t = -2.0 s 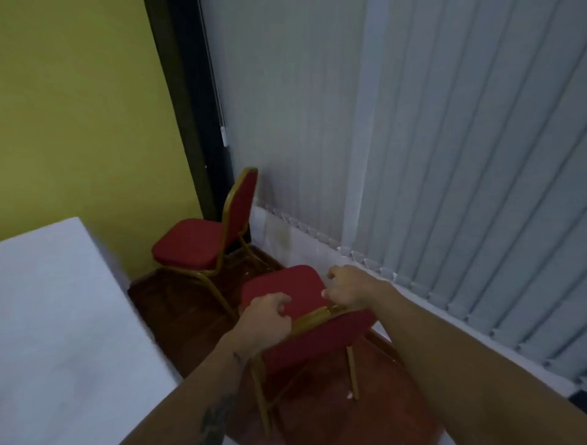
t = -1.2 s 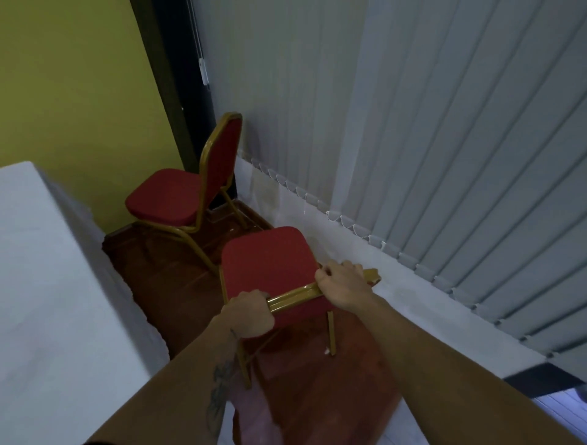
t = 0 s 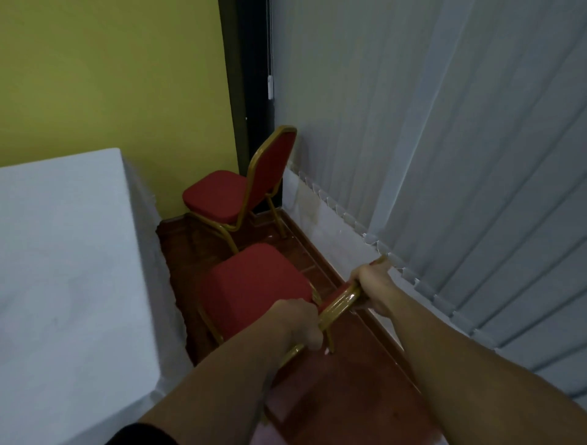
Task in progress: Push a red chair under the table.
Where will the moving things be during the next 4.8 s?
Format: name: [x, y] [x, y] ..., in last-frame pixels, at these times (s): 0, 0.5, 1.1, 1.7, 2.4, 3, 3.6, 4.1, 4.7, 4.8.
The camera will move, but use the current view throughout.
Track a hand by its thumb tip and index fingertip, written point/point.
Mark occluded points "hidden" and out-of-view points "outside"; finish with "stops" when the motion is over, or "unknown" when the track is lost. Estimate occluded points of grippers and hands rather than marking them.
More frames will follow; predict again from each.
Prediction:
red chair with gold frame: [280, 298] [280, 293] [272, 289] [267, 277] [230, 285] [207, 265] [192, 276] [208, 274] [178, 241] [178, 241]
left hand: [320, 340]/[308, 332] [317, 329]/[309, 315] [328, 305]/[313, 299] [333, 267]/[321, 266] [295, 257]/[281, 259] [263, 228]/[247, 234] [239, 239]/[224, 242] [227, 198]/[220, 200] [257, 131]/[255, 135] [263, 130]/[260, 133]
right hand: [350, 284]/[366, 266] [325, 267]/[352, 258] [326, 252]/[330, 241] [319, 223]/[316, 210] [269, 222]/[264, 218] [234, 201]/[239, 198] [212, 208]/[214, 206] [215, 183]/[220, 171] [269, 133]/[265, 123] [272, 130]/[270, 124]

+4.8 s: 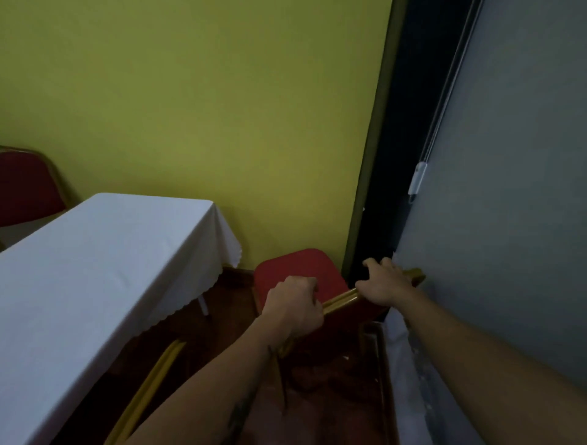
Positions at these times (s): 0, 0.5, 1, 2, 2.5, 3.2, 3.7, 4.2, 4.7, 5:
red chair with gold frame: [326, 301] [325, 305] [322, 306] [270, 312] [250, 313] [220, 296] [212, 296] [214, 295] [215, 301] [203, 301]
left hand: [317, 300]/[318, 294] [350, 316]/[340, 304] [343, 316]/[340, 311] [325, 313]/[314, 305] [296, 294]/[285, 290] [260, 276]/[251, 271] [238, 278]/[235, 271] [234, 280]/[228, 273] [214, 289]/[216, 289] [146, 330]/[154, 324]
right hand: [357, 284]/[366, 263] [373, 280]/[379, 262] [375, 284]/[384, 282] [329, 261]/[330, 262] [296, 250]/[297, 247] [254, 236]/[255, 236] [240, 230]/[254, 229] [241, 229]/[257, 221] [226, 243]/[234, 249] [172, 273]/[177, 280]

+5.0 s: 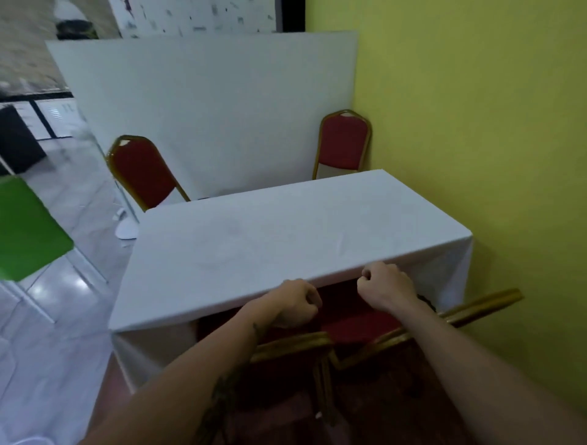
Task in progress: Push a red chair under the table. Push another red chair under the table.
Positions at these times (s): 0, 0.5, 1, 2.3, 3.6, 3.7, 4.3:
red chair with gold frame and white-wrapped legs: [149, 176] [149, 176] [149, 176] [140, 181] [172, 182] [175, 184] [198, 186]
left hand: [312, 306]/[321, 307] [98, 278]/[122, 273] [43, 217]/[63, 215] [92, 136]/[97, 138] [146, 143]/[152, 141] [149, 143]/[156, 142] [177, 142]/[189, 144]
right hand: [365, 280]/[365, 288] [180, 256]/[185, 254] [127, 209]/[134, 208] [109, 152]/[120, 150] [127, 151]/[148, 149] [129, 152]/[151, 150] [153, 149]/[174, 155]

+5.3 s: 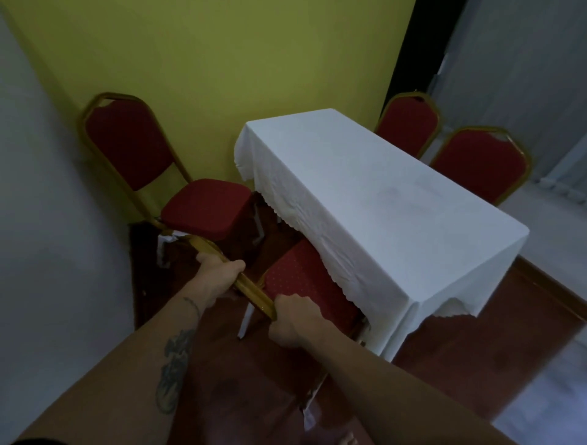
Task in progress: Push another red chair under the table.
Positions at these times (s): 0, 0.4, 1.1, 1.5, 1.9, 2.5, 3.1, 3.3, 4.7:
red chair with gold frame and white-wrapped legs: [284, 289] [281, 285] [275, 276] [272, 270] [282, 266] hidden hidden hidden hidden
red chair with gold frame and white-wrapped legs: [179, 188] [179, 188] [179, 188] [179, 188] [179, 188] [179, 188] [164, 185] [165, 182] [220, 200]
left hand: [242, 266]/[205, 258] [237, 244]/[213, 234] [245, 211]/[230, 207] [249, 204]/[216, 202] [185, 183]/[191, 184] [92, 148]/[96, 144] [93, 112]/[83, 109] [90, 113]/[76, 108] [114, 109]/[115, 111]
right hand: [272, 324]/[277, 311] [259, 298]/[270, 285] [256, 264]/[265, 236] [250, 260]/[261, 230] [212, 207]/[223, 197] [143, 157]/[158, 144] [118, 103]/[131, 99] [109, 101]/[127, 104] [126, 132]/[155, 129]

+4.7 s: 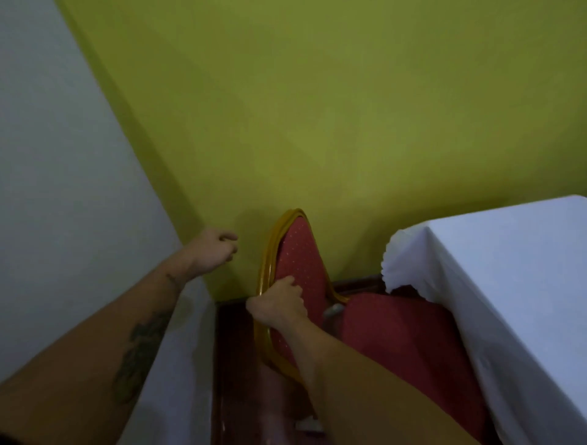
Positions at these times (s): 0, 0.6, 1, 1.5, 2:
red chair with gold frame and white-wrapped legs: [349, 326] [369, 347] [385, 354] [404, 359] [408, 388]
left hand: [234, 248]/[235, 240] [310, 316]/[294, 296] [348, 341]/[317, 300] [395, 360]/[344, 318] outside/[391, 423]
right hand: [250, 300]/[295, 276] [286, 379]/[328, 328] [328, 425]/[348, 359] outside outside

